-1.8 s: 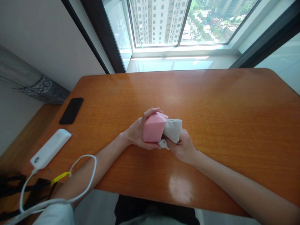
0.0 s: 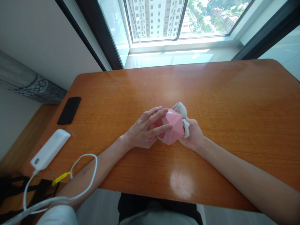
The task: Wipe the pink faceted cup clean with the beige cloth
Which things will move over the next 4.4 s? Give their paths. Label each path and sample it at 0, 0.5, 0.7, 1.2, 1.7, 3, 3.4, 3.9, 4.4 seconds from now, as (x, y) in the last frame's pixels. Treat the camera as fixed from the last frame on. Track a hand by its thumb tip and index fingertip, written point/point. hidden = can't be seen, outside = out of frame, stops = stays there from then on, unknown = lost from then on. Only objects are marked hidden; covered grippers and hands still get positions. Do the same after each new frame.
left hand: (158, 133)/(170, 128) (164, 139)/(166, 121) (165, 138)/(173, 128) (166, 141)/(173, 127) (165, 140)/(173, 126) (169, 147)/(166, 112) (166, 141)/(172, 124) (165, 138)/(174, 127) (165, 138)/(171, 122)

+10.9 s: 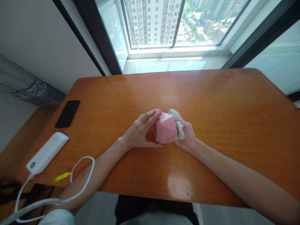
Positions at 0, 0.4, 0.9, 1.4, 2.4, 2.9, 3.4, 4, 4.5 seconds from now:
left hand: (162, 148)/(161, 113) (162, 145)/(162, 116) (161, 143)/(161, 116) (162, 143)/(164, 121) (164, 148)/(162, 116) (164, 148)/(161, 113) (165, 150)/(158, 110) (164, 152)/(160, 113) (159, 140)/(164, 124)

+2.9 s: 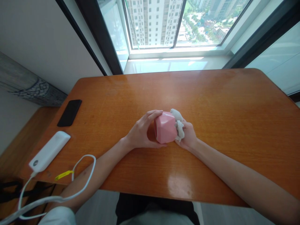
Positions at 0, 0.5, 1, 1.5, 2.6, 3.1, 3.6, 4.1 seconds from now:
left hand: (165, 147)/(163, 112) (166, 149)/(160, 110) (165, 151)/(161, 112) (160, 140)/(165, 124) (165, 149)/(162, 114) (164, 142)/(158, 114) (165, 151)/(169, 125) (165, 149)/(166, 121)

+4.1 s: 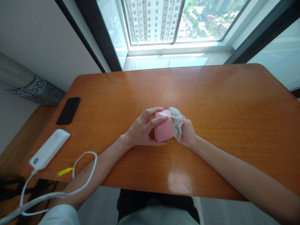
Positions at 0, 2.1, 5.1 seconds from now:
left hand: (165, 146)/(167, 118) (152, 119)/(157, 108) (145, 113)/(151, 109)

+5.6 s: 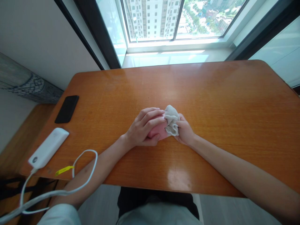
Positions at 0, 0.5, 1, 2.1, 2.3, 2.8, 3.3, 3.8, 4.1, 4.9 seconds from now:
pink faceted cup: (158, 129) (158, 129) (160, 128) (155, 123) (156, 123) (155, 125) (162, 120) (160, 120) stops
beige cloth: (172, 121) (172, 122) (174, 119) (174, 111) (174, 117) (173, 126) (176, 114) (175, 115) stops
left hand: (161, 138)/(166, 122) (157, 118)/(160, 115) (160, 151)/(166, 124) (163, 133)/(164, 128) (162, 135)/(164, 121) (162, 145)/(158, 109) (164, 141)/(162, 110) (164, 137)/(160, 105) (164, 135)/(159, 102) (161, 140)/(159, 107)
right hand: (168, 125)/(170, 125) (166, 127)/(169, 128) (168, 124)/(170, 122) (169, 119)/(167, 120) (165, 123)/(164, 123) (161, 134)/(165, 133) (165, 121)/(166, 118) (163, 126)/(163, 117) (161, 128)/(161, 120) (162, 125)/(163, 119)

